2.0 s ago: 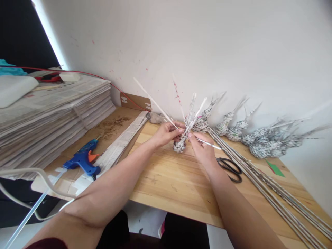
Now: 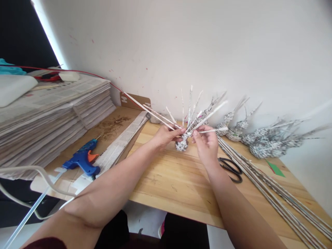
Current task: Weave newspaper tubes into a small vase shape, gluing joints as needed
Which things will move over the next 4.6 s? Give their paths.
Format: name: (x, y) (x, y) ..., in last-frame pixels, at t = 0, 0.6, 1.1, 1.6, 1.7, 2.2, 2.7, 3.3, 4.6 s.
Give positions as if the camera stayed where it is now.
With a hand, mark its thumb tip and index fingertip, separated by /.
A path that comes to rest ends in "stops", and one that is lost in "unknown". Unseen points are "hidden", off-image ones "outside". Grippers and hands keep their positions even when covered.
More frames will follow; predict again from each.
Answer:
left hand: (188, 130)/(184, 131) (187, 131)/(184, 131) (187, 131)/(183, 132) (187, 131)/(183, 132) (188, 132)/(183, 132) (187, 130)/(182, 131) (180, 118)/(178, 138) (186, 133)/(188, 131) (181, 128)/(180, 129)
right hand: (194, 131)/(199, 130) (187, 137)/(186, 133) (187, 136)/(186, 135) (188, 134)/(190, 133) (188, 135)/(188, 134) (188, 136)/(187, 138) (189, 135)/(188, 136) (188, 136)/(188, 137) (188, 136)/(185, 138)

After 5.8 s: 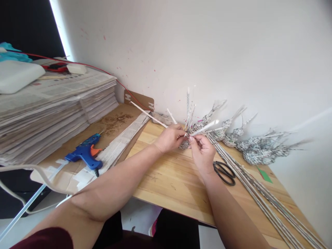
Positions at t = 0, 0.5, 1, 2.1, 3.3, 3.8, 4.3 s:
small woven newspaper vase with spokes: (185, 142) (183, 136) (187, 133) (176, 135) stops
blue hot glue gun: (84, 152) (84, 152) (84, 151) (215, 107) (194, 136) stops
left hand: (187, 137)/(187, 139) (184, 130)/(186, 130) (183, 136)/(185, 138) (178, 127)/(178, 129) (171, 128)/(171, 128) (173, 129)/(174, 129) (173, 130)/(173, 129)
right hand: (191, 138)/(190, 139) (189, 140)/(187, 140) (79, 170)/(87, 154) (194, 114)/(182, 110) (187, 141)/(185, 143) unknown

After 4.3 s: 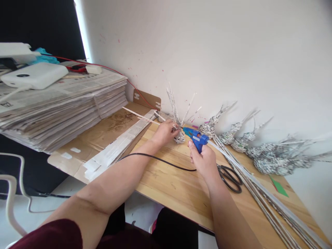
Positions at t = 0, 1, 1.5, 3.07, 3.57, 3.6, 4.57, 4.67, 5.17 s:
small woven newspaper vase with spokes: (180, 136) (180, 136) (180, 136) hidden (180, 137) (180, 138) (185, 146) stops
blue hot glue gun: (197, 138) (197, 138) (199, 138) (110, 121) (98, 139) stops
right hand: (190, 142)/(189, 146) (190, 142)/(190, 146) (191, 141)/(192, 151) (109, 128)/(109, 116) (108, 137)/(108, 137) (117, 136)/(118, 137) (194, 137)/(193, 139) (193, 137)/(192, 139) (193, 137)/(193, 141)

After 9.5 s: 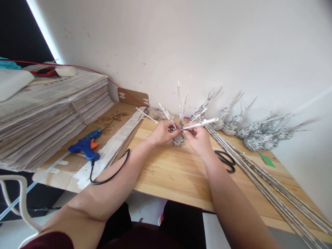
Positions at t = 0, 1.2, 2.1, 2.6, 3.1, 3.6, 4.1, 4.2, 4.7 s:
left hand: (181, 132)/(180, 131) (178, 129)/(179, 120) (181, 130)/(181, 128) (185, 131)/(185, 123) (183, 134)/(184, 128) (182, 131)/(178, 129) stops
right hand: (184, 131)/(183, 129) (181, 135)/(181, 130) (186, 134)/(185, 126) (185, 139)/(182, 131) (182, 138)/(180, 129) (185, 131)/(185, 123) (181, 132)/(183, 130) stops

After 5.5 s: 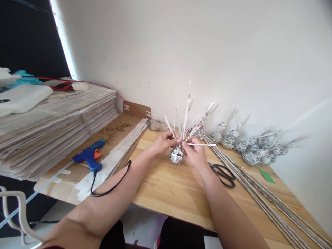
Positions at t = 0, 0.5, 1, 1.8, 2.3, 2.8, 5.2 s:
left hand: (184, 141)/(178, 140) (184, 143)/(179, 142) (183, 143)/(179, 142) (180, 140)/(175, 137) (182, 139)/(178, 140) (182, 138)/(176, 139) (182, 144)/(171, 147)
right hand: (182, 141)/(185, 144) (182, 140)/(185, 145) (180, 141)/(182, 144) (178, 144)/(179, 145) (180, 143)/(183, 147) (181, 141)/(183, 147) unknown

